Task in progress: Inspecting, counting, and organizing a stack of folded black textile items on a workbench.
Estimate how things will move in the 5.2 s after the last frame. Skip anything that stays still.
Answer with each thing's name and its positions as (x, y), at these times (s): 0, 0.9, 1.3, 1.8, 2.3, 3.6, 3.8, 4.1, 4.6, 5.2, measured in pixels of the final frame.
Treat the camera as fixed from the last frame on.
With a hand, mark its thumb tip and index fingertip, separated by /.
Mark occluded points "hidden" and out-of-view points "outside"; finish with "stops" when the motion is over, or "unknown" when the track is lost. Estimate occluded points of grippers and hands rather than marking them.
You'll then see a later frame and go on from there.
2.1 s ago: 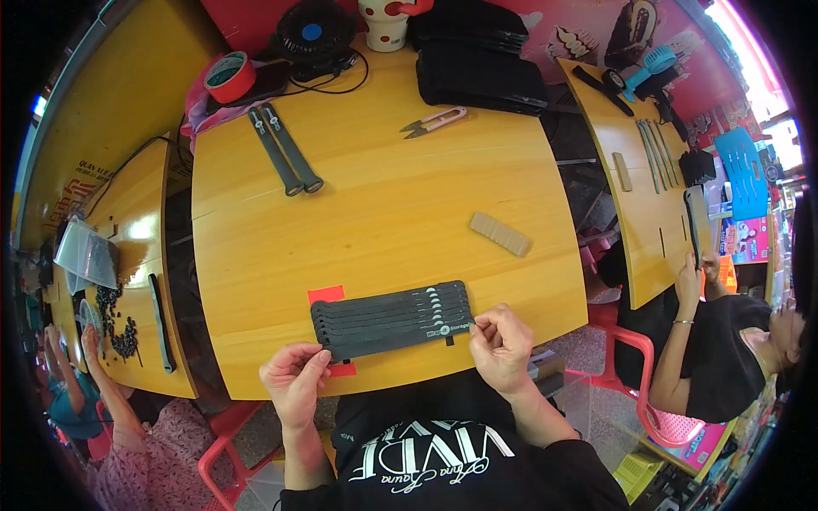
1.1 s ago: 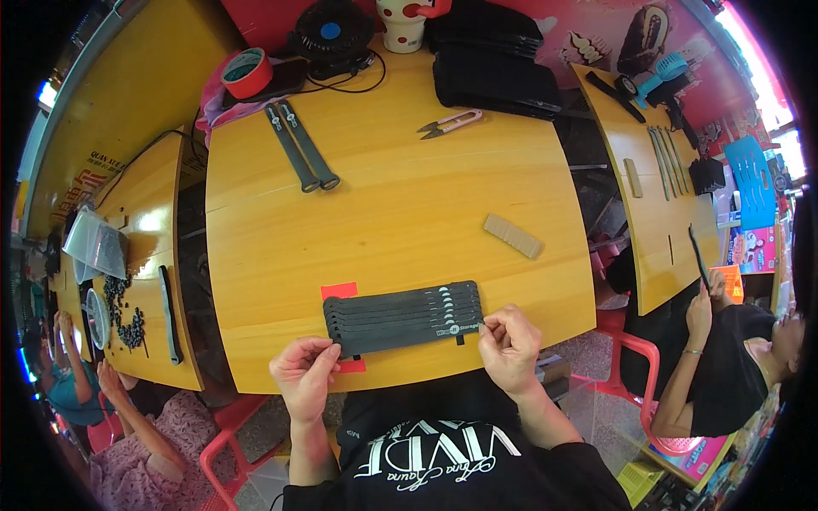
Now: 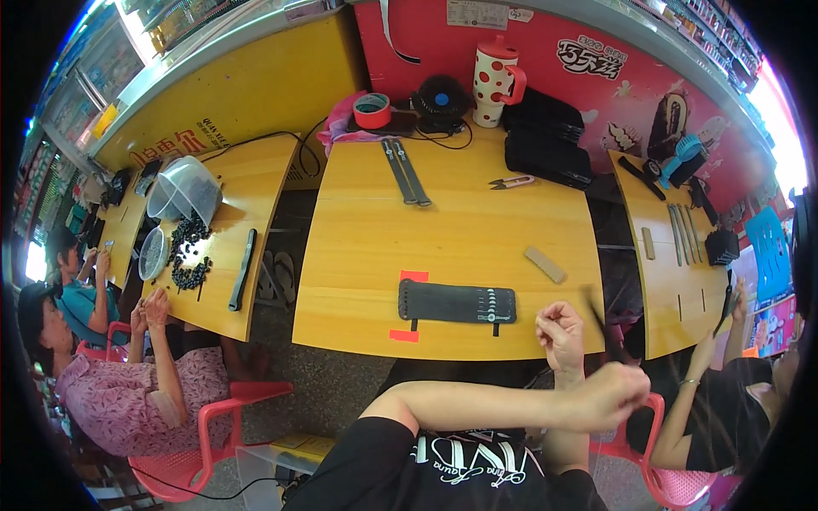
black fabric strap with white logo: (603, 327) (482, 361) (467, 375) (477, 359) (543, 387) (455, 324) stops
left hand: (629, 401)/(633, 397) (447, 374)/(449, 362) (426, 388)/(428, 379) (440, 416)/(455, 410) (498, 406)/(509, 398) (390, 330)/(388, 324) (391, 330)/(388, 323) unknown
right hand: (543, 317)/(548, 313) (510, 391)/(518, 359) (503, 406)/(500, 390) (483, 390)/(484, 358) (568, 390)/(566, 384) (514, 333)/(520, 327) (514, 333)/(520, 328) (513, 333)/(520, 328) (512, 333)/(519, 328) (519, 331)/(524, 327)

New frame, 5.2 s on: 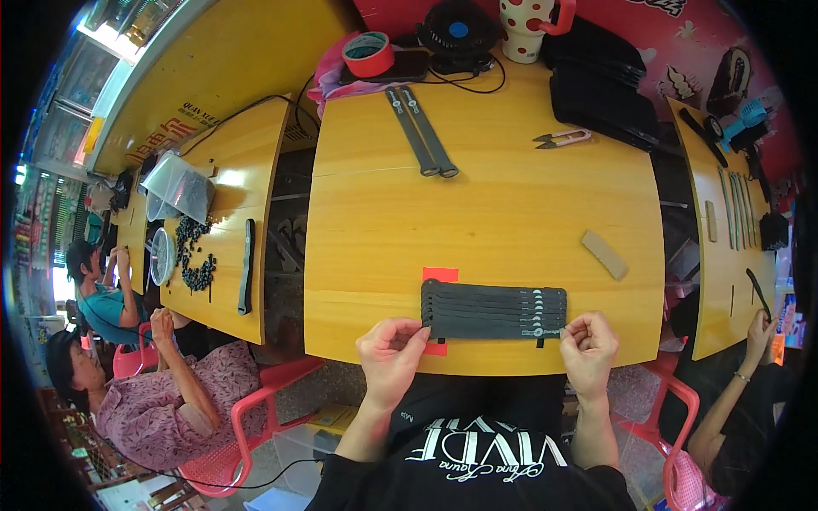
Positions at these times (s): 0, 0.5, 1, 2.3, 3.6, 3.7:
black fabric strap with white logo: (429, 132) (429, 132) (429, 132) (429, 132) (375, 204) (374, 211)
black fabric strap with white logo: (412, 132) (412, 132) (412, 132) (412, 132) (319, 170) (329, 173)
left hand: (425, 330)/(421, 328) (426, 327)/(422, 326) (427, 326)/(422, 328) (419, 283)/(411, 284) (335, 208)/(330, 212) (335, 212)/(329, 217)

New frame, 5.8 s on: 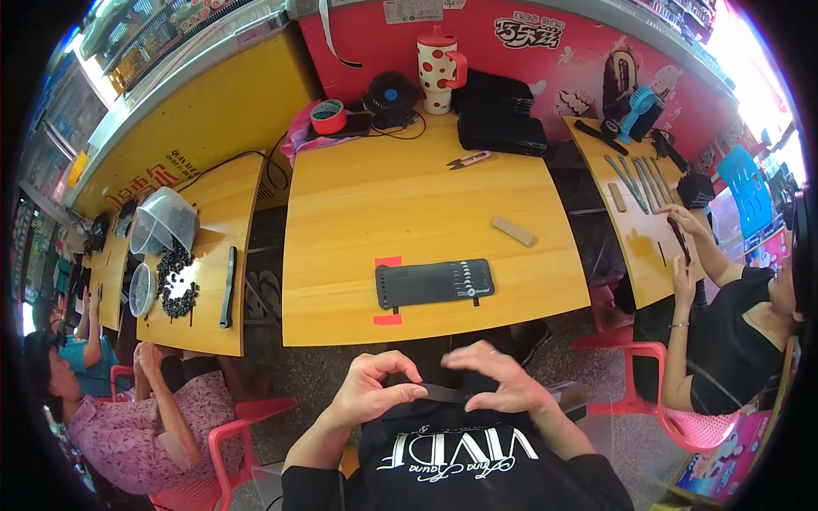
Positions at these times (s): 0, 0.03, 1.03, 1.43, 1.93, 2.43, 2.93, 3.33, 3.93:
black fabric strap with white logo: (442, 393) (442, 395) (452, 382) (446, 356) (435, 306) (434, 290) stops
left hand: (422, 390)/(414, 381) (423, 391)/(414, 382) (423, 386)/(430, 382) (405, 361)/(407, 356) (386, 319)/(388, 318) (382, 319)/(382, 318) stops
right hand: (463, 404)/(453, 368) (463, 406)/(454, 376) (497, 384)/(498, 381) (510, 359)/(506, 356) (498, 314)/(498, 308) (496, 308)/(497, 303) stops

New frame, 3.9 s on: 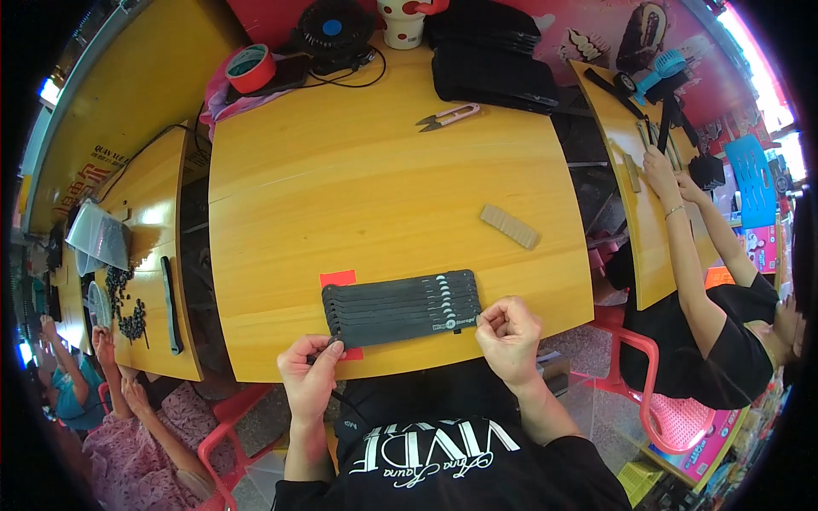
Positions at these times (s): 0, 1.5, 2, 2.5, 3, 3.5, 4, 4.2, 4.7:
black fabric strap with white logo: (406, 331) (418, 346) (504, 339) (566, 413) (428, 363) (412, 331) (412, 332) (412, 332) (406, 335)
black fabric strap with white logo: (350, 406) hidden hidden hidden (380, 418) (363, 406) stops
left hand: (337, 344)/(338, 344) (443, 391)/(450, 385) (577, 386)/(574, 385) (527, 397)/(521, 396) (367, 362)/(368, 361) (352, 340)/(352, 347) (346, 340)/(344, 348) stops
right hand: (480, 319)/(490, 320) (487, 311)/(491, 315) (489, 295)/(499, 292) (615, 337)/(567, 353) (500, 340)/(499, 339) (493, 320)/(493, 312) (492, 326)/(490, 319) stops

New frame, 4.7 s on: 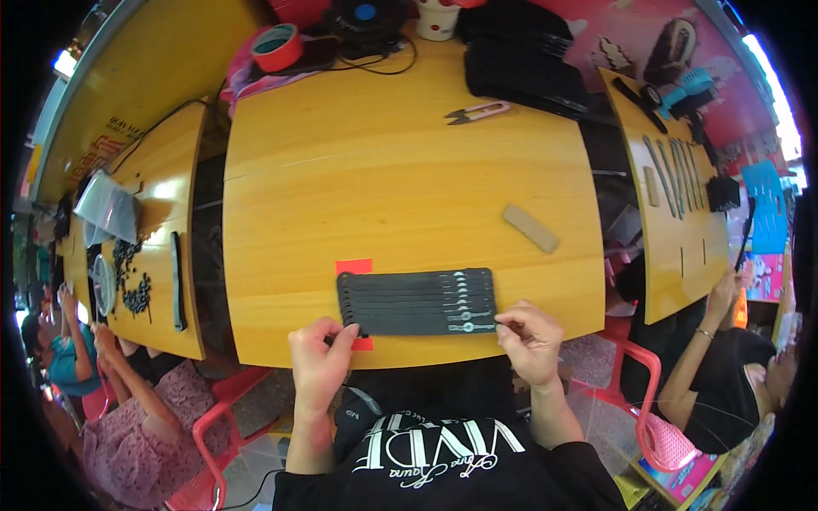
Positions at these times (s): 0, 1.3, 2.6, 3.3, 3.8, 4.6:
black fabric strap with white logo: (364, 397) (367, 396) (378, 423) (421, 379) (429, 346) (424, 326)
left hand: (357, 328)/(352, 339) (354, 326)/(350, 339) (298, 360)/(340, 363) (364, 364)/(366, 360) (357, 343)/(360, 338) (352, 326)/(354, 323)
right hand: (502, 327)/(502, 322) (498, 318)/(506, 323) (398, 428)/(386, 411) (482, 389)/(477, 382) (503, 343)/(503, 338) (501, 318)/(504, 312)

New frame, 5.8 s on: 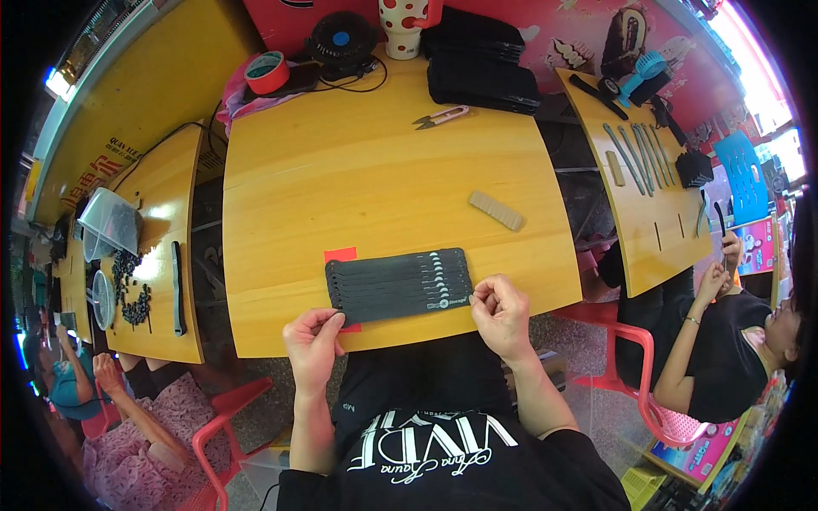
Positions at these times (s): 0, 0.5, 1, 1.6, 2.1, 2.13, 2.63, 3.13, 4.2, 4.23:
left hand: (339, 316)/(341, 314) (341, 316)/(342, 315) (347, 315)/(346, 315) (341, 313)/(342, 318) (341, 313)/(341, 319) (341, 312)/(341, 318) (342, 312)/(343, 318) (335, 313)/(330, 320) (395, 267)/(363, 222) (383, 265)/(349, 221)
right hand: (475, 298)/(479, 294) (477, 298)/(481, 295) (482, 295)/(485, 295) (483, 294)/(486, 296) (483, 296)/(487, 295) (483, 296)/(487, 295) (484, 295)/(487, 297) (477, 293)/(483, 293) (470, 251)/(468, 225) (470, 249)/(468, 224)

